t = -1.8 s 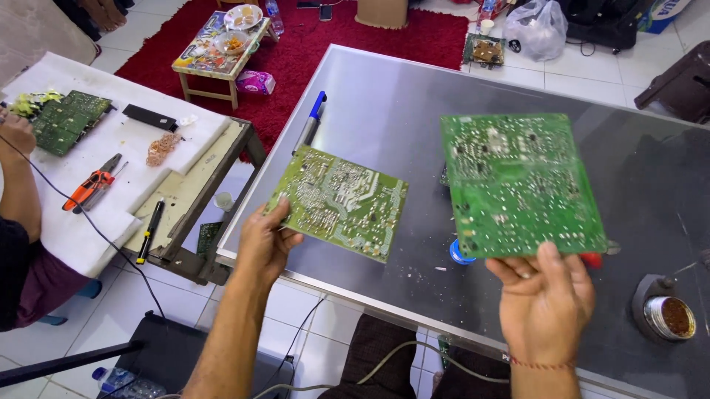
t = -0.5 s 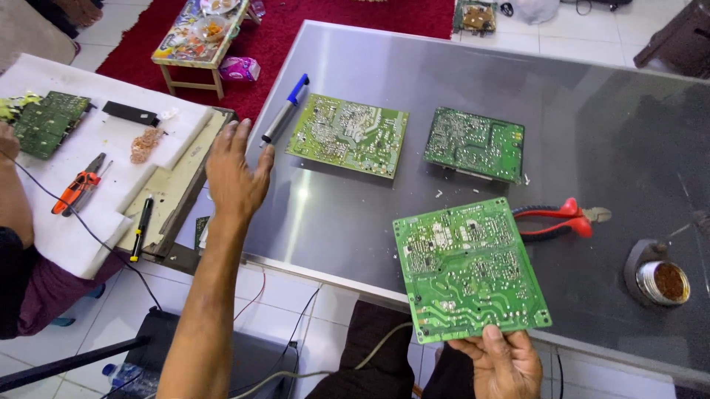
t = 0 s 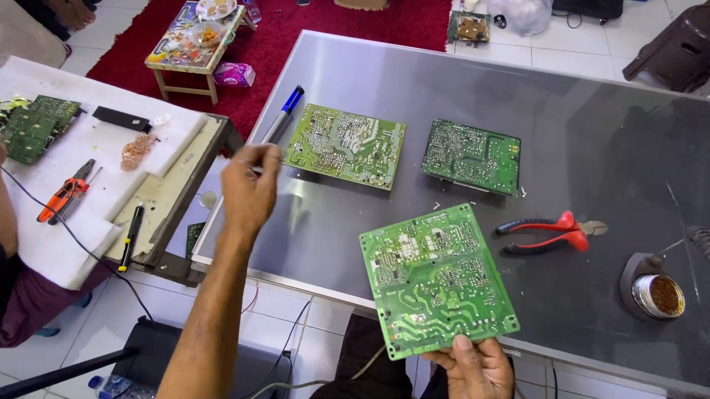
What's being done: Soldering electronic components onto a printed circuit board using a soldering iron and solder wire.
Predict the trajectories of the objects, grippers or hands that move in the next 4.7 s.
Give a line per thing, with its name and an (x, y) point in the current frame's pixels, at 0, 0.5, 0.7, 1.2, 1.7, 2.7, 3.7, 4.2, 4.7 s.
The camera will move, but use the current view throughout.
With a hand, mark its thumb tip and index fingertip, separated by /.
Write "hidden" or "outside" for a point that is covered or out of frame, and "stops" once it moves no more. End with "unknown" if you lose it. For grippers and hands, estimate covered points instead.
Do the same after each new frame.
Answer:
bright green square circuit board: (436, 280) (431, 273) (408, 262) (325, 230) (334, 232) (379, 257) (401, 274) (398, 274) (453, 218)
blue spool of solder wire: (447, 242) (447, 242) (447, 242) (447, 242) (447, 242) (448, 240) (476, 229) (479, 223) (576, 329)
left hand: (279, 153)/(283, 156) (377, 275)/(382, 243) (356, 257)/(360, 233) (279, 215)/(281, 195) (288, 216)/(288, 197) (343, 223)/(350, 210) (379, 236)/(359, 216) (368, 248)/(362, 225) (415, 204)/(406, 182)
right hand: (463, 339)/(467, 315) (448, 338)/(446, 328) (438, 343)/(424, 339) (500, 219)/(506, 204) (472, 246)/(483, 223) (442, 255)/(447, 227) (522, 299)/(536, 268) (475, 228)/(470, 206) (575, 342)/(586, 306)

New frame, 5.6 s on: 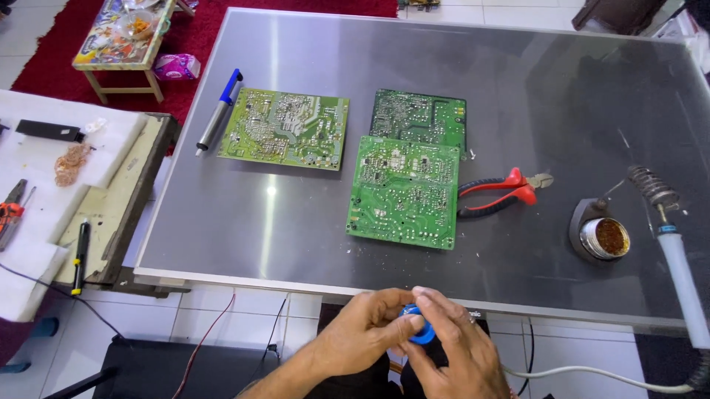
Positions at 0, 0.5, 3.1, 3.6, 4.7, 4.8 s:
blue spool of solder wire: (417, 324) (260, 215) (277, 216) stops
soldering iron with pale blue handle: (671, 246) (671, 246) hidden (640, 337) (597, 317) (596, 307)
left hand: (425, 323)/(440, 309) (258, 216)/(266, 201) (275, 204)/(272, 197) (279, 210)/(268, 192) (268, 231)/(282, 200) (270, 234)/(279, 200)
right hand: (405, 342)/(422, 298) (617, 344)/(632, 321) (707, 396)/outside (704, 377)/(668, 338) (643, 377)/(625, 316) (623, 368)/(609, 317)

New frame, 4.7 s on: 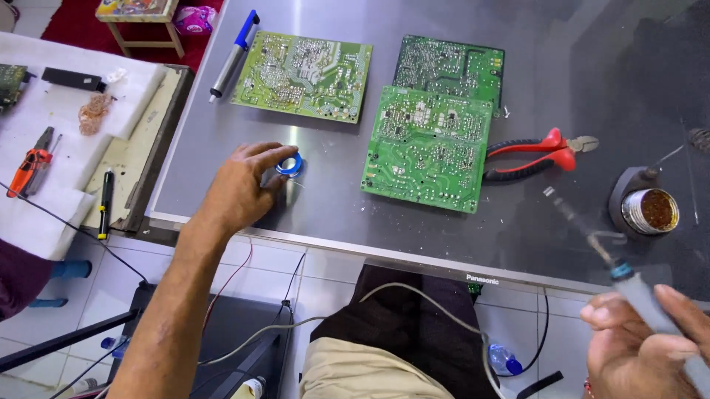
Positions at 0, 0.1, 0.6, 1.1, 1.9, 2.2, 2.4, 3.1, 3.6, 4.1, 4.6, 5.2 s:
blue spool of solder wire: (288, 164) (292, 166) (288, 185) (388, 280) (332, 214) (289, 182) stops
soldering iron with pale blue handle: (632, 288) (634, 276) (562, 261) (468, 269) (479, 224) (461, 212) (462, 207) (479, 174) (493, 195) (575, 189) (505, 178) (504, 185)
left hand: (281, 181)/(295, 148) (283, 184)/(293, 148) (294, 198)/(298, 174) (393, 303)/(414, 285) (347, 203)/(346, 202) (304, 173)/(299, 173) (291, 163)/(281, 145) (404, 236)/(407, 218) (360, 180)/(366, 174) (368, 153)/(372, 149) (373, 156)/(377, 150) (376, 158)/(381, 151)
right hand: (680, 352)/(665, 289) (658, 341)/(648, 288) (562, 310)/(552, 277) (405, 302)/(432, 295) (425, 240)/(444, 240) (415, 229)/(428, 225) (413, 225)/(429, 221) (419, 210)/(452, 192) (479, 239)/(493, 188) (611, 167)/(592, 187) (505, 160)/(510, 172) (489, 167)/(497, 174)

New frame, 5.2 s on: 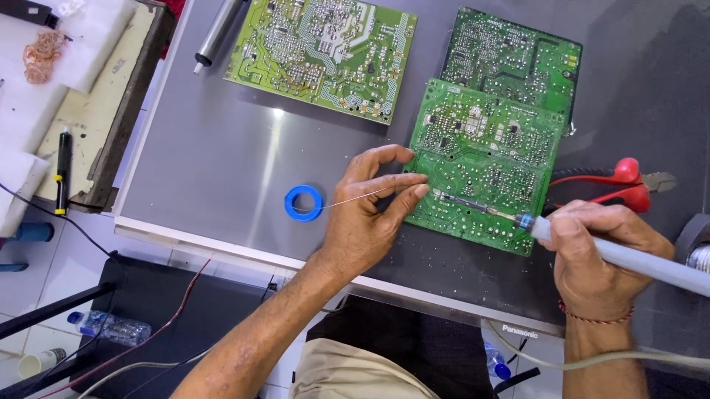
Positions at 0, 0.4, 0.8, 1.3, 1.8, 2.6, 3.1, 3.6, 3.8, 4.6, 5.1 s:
right hand: (560, 214)/(566, 221) (551, 215)/(559, 225) (552, 216)/(558, 228) (551, 219)/(557, 228) (551, 221)/(558, 230) (550, 221)/(561, 230) (548, 223)/(558, 232) (548, 225)/(560, 235) (554, 225)/(562, 234) stops

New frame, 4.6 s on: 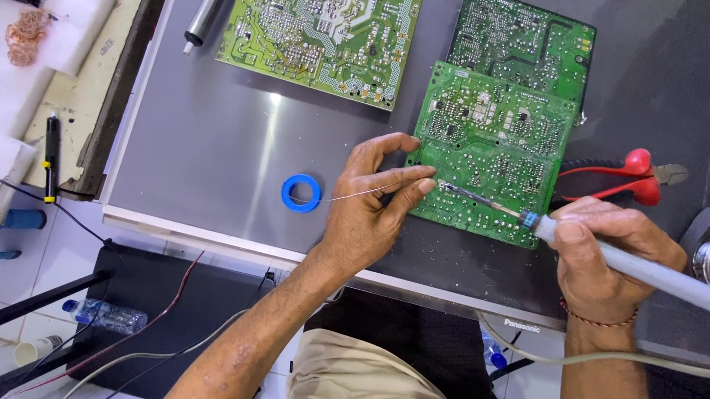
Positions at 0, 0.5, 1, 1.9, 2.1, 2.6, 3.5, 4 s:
soldering iron with pale blue handle: (578, 242) (577, 244) (571, 243) (571, 244) (571, 244) (595, 244) (591, 244) (584, 252)
left hand: (429, 184)/(433, 168) (432, 188)/(438, 172) (433, 188)/(438, 173) (434, 187)/(439, 172) (434, 187)/(439, 173) (414, 178)/(418, 164) (439, 182)/(444, 168) (427, 184)/(422, 180)
right hand: (568, 220)/(577, 226) (566, 222)/(574, 231) (559, 220)/(567, 229) (559, 220)/(569, 230) (561, 221)/(569, 230) (596, 222)/(597, 237) (586, 218)/(592, 230) (581, 228)/(589, 237)

